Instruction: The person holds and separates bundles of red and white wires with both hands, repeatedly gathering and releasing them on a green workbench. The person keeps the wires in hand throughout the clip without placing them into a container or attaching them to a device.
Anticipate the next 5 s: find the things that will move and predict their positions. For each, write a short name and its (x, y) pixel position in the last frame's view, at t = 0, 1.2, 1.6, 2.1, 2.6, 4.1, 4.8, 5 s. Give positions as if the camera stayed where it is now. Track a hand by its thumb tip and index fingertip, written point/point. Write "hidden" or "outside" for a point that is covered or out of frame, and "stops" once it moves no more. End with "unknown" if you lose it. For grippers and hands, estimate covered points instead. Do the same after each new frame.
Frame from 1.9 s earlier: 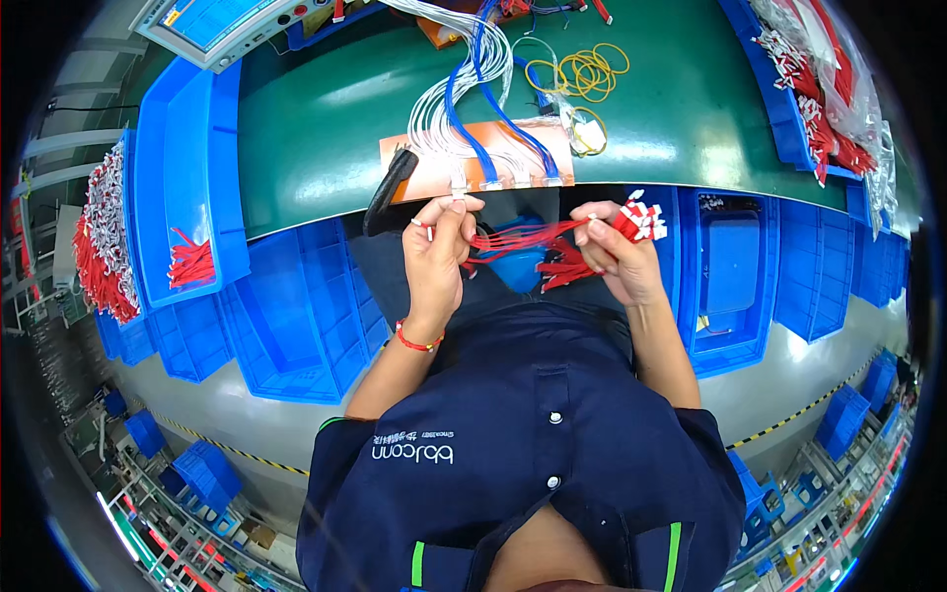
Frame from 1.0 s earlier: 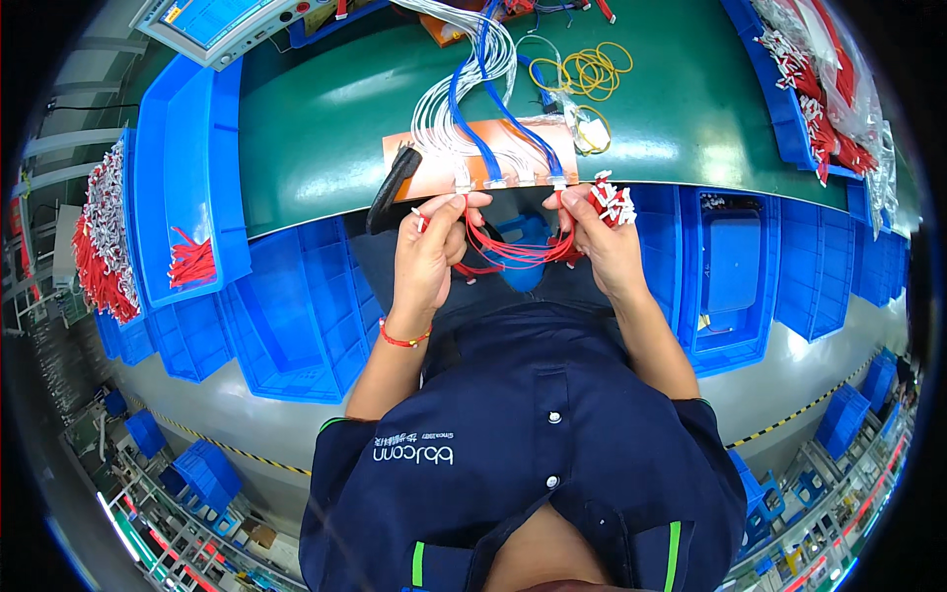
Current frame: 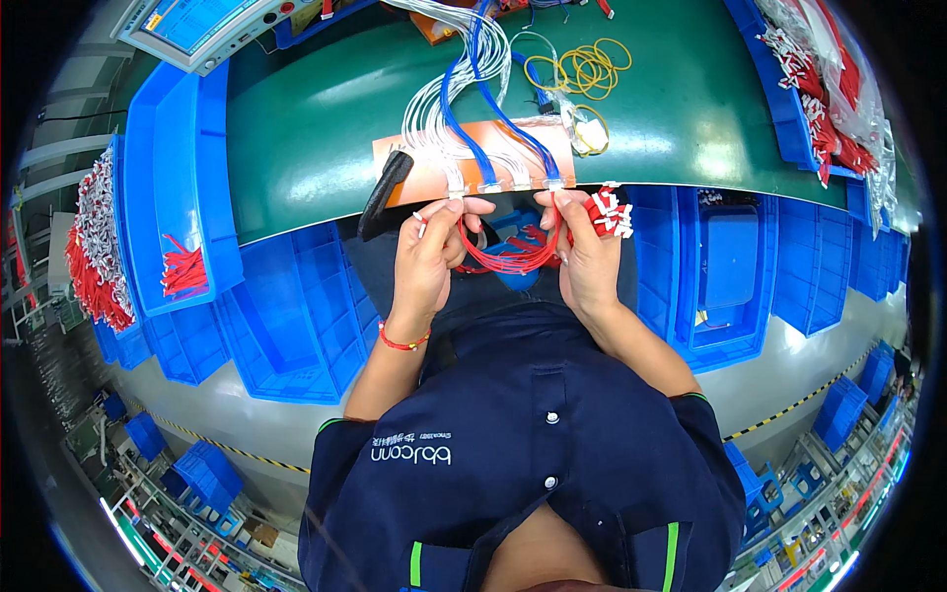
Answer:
large bundle of red wires with white connectors: (601, 215) (595, 203) (566, 251) (577, 240) (617, 244) (601, 208) (598, 207) (595, 201)
small bundle of red wires with white connectors: (457, 268) (468, 254) (496, 254) (470, 261) (464, 290) (466, 281) (470, 268) (469, 270)
left hand: (453, 202)/(485, 206) (462, 201)/(499, 218) (535, 237)/(550, 213) (523, 256)/(545, 235) (378, 236)/(400, 243) (456, 210)/(489, 209) (456, 196)/(498, 207) (460, 198)/(499, 209)
right hand: (569, 196)/(544, 195) (556, 197)/(537, 201) (531, 256)/(523, 230) (541, 259)/(529, 279) (575, 249)/(549, 233) (561, 190)/(541, 197) (562, 199)/(538, 201) (555, 196)/(533, 200)

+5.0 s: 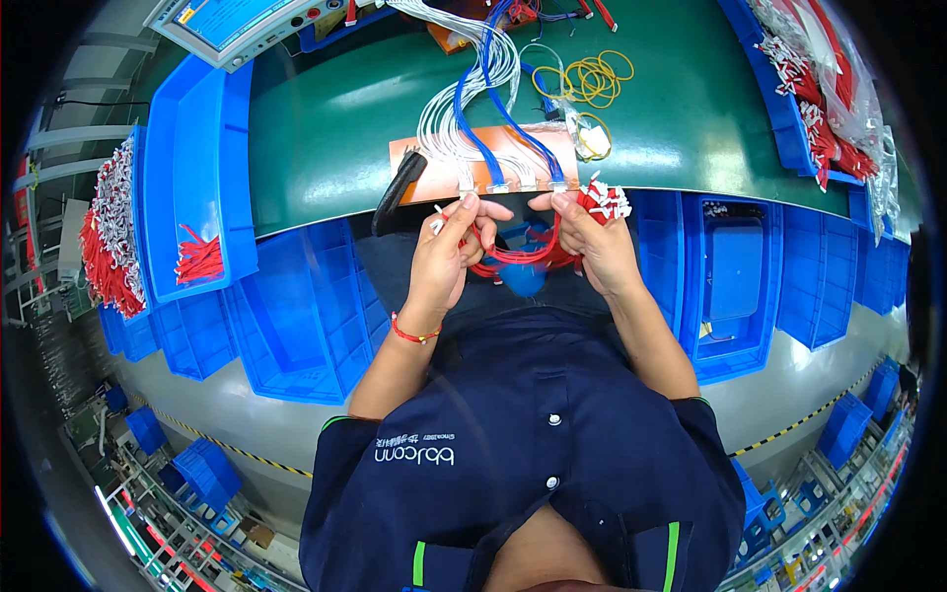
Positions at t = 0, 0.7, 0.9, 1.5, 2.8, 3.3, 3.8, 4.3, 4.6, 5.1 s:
large bundle of red wires with white connectors: (598, 204) (593, 241) (617, 235) (653, 231) (603, 209) (603, 206) (619, 216) (600, 225) (587, 252) (651, 223)
small bundle of red wires with white connectors: (476, 268) (457, 246) (415, 244) (467, 266) (458, 271) (474, 276) (476, 272) (455, 242) (463, 240) (475, 277)
left hand: (469, 199)/(506, 211) (506, 221)/(512, 202) (450, 214)/(464, 204) (438, 210)/(466, 214) (460, 204)/(487, 204) (465, 210)/(497, 214) (463, 195)/(504, 209) (491, 215)/(523, 223) (498, 221)/(517, 218) (456, 209)/(475, 218)
right hand: (559, 198)/(539, 203) (560, 255)/(534, 232) (580, 237)/(555, 220) (639, 228)/(616, 211) (564, 200)/(548, 201) (567, 193)/(546, 197) (584, 198)/(554, 211) (556, 225)/(540, 228) (546, 258)/(526, 241) (627, 218)/(608, 202)

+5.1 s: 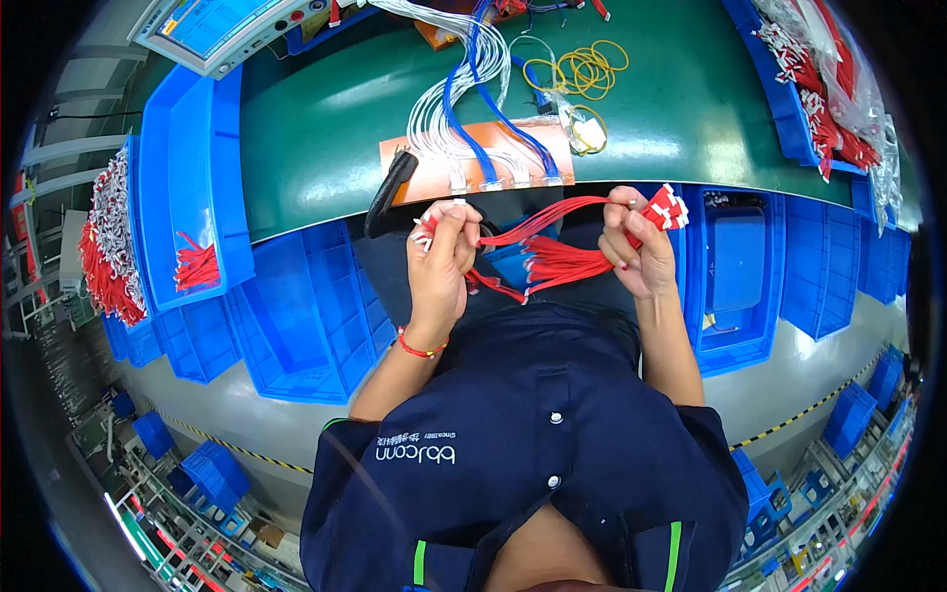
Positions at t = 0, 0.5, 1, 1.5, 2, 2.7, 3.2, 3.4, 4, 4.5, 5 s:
large bundle of red wires with white connectors: (651, 218) (605, 209) (604, 202) (607, 204) (605, 200) (603, 214) (584, 246) (630, 240) (619, 216) (601, 208) (602, 202)
small bundle of red wires with white connectors: (472, 275) (426, 228) (426, 221) (425, 220) (429, 221) (441, 231) (458, 240) (402, 245) (430, 229) stops
left hand: (451, 207)/(470, 216) (455, 202)/(478, 203) (454, 202)/(481, 204) (455, 202)/(481, 205) (456, 201)/(487, 209) (467, 208)/(505, 215) (497, 218)/(508, 214) (392, 211)/(405, 205) (456, 205)/(468, 202) (450, 204)/(470, 198) (459, 206)/(482, 204)
right hand: (627, 213)/(607, 197) (559, 200)/(545, 204) (561, 193)/(546, 199) (561, 195)/(546, 201) (565, 196)/(544, 196) (554, 218)/(539, 214) (543, 257)/(523, 229) (588, 239)/(563, 228) (580, 219)/(556, 216) (558, 198)/(543, 200) (563, 194)/(546, 201)

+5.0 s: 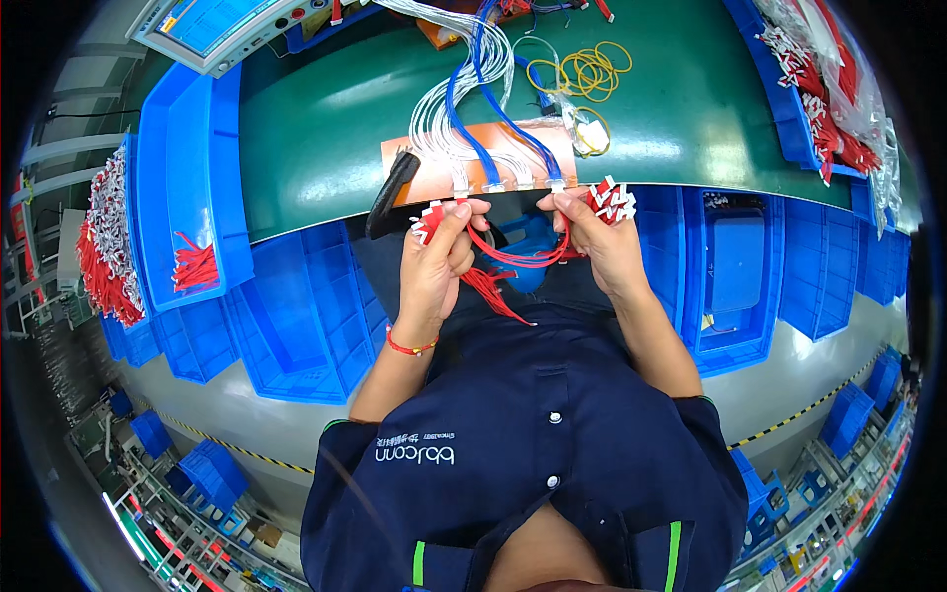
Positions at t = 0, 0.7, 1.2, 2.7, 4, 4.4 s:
left hand: (460, 208)/(483, 205) (456, 198)/(494, 212) (472, 210)/(508, 236) (457, 204)/(481, 203) (459, 196)/(495, 204) (477, 215)/(508, 219)
right hand: (564, 196)/(547, 202) (584, 193)/(553, 201) (555, 219)/(539, 223) (563, 206)/(550, 208) (571, 198)/(549, 201) (558, 222)/(539, 213)

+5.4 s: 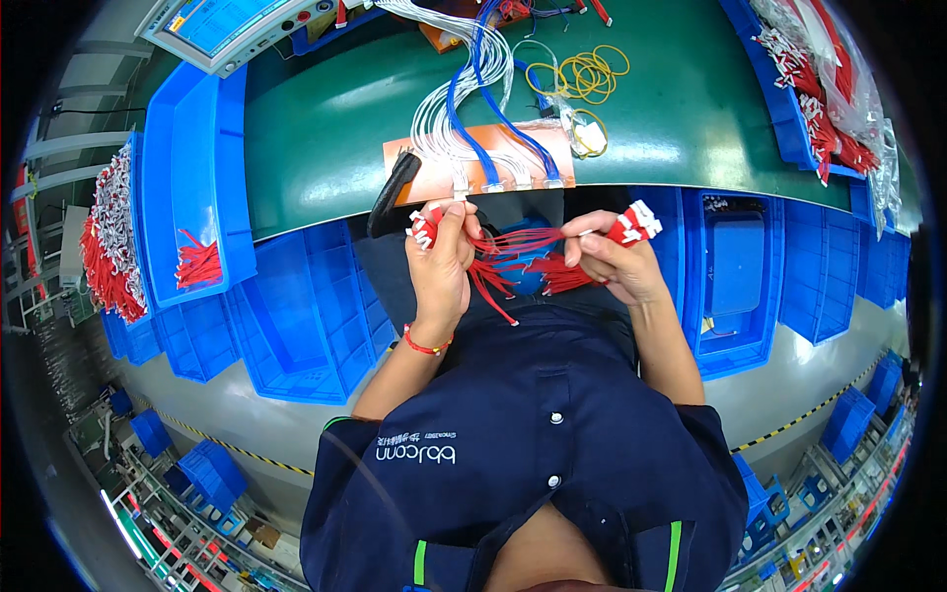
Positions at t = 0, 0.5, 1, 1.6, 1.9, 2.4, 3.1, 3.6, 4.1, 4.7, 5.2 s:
large bundle of red wires with white connectors: (627, 229) (605, 229) (603, 206) (611, 206) (604, 207) (579, 230) (642, 213) (623, 225) (600, 208) stops
small bundle of red wires with white connectors: (426, 229) (423, 227) (425, 224) (430, 221) (436, 219) (480, 255) (401, 238) (427, 225) (423, 219) (426, 225) (441, 218)
left hand: (455, 207)/(471, 204) (452, 205)/(470, 204) (454, 205)/(479, 201) (456, 202)/(490, 208) (459, 192)/(497, 209) (528, 241)/(543, 218) (418, 210)/(434, 219) (457, 204)/(481, 210) (456, 203)/(482, 202) (449, 201)/(483, 204) (464, 195)/(504, 212)
right hand: (588, 239)/(565, 230) (557, 233)/(541, 240) (559, 197)/(544, 202) (570, 190)/(545, 198) (564, 195)/(538, 202) (539, 242)/(525, 213) (609, 209)/(591, 212) (578, 226)/(558, 218) (560, 199)/(546, 211) (566, 191)/(543, 197) (556, 198)/(535, 202)

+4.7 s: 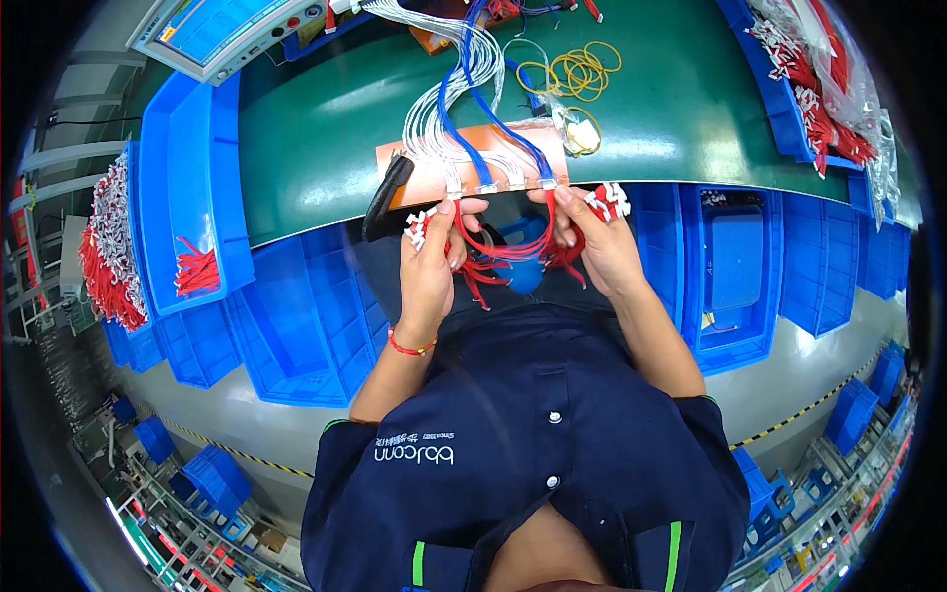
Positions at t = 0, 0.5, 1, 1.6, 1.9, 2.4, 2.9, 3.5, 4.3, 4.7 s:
large bundle of red wires with white connectors: (602, 204) (596, 200) (560, 251) (620, 230) (644, 207) (627, 214) (593, 206) (599, 200) (601, 201) (612, 211)
small bundle of red wires with white connectors: (422, 226) (436, 220) (503, 253) (386, 241) (418, 236) (418, 227) (418, 224) (429, 229) (435, 226) (425, 223)
left hand: (444, 203)/(478, 204) (458, 196)/(499, 212) (546, 246)/(556, 227) (387, 204)/(407, 196) (443, 211)/(462, 210) (450, 206)/(468, 209) (447, 206)/(471, 203) (465, 215)/(478, 210) (468, 211)/(486, 209) (449, 200)/(484, 203)
right hand: (561, 189)/(539, 196) (551, 196)/(531, 201) (536, 267)/(516, 199) (582, 220)/(558, 210) (624, 203)/(601, 189) (590, 222)/(569, 223) (549, 203)/(540, 197) (558, 194)/(540, 199) (558, 193)/(538, 196) (571, 201)/(547, 199)

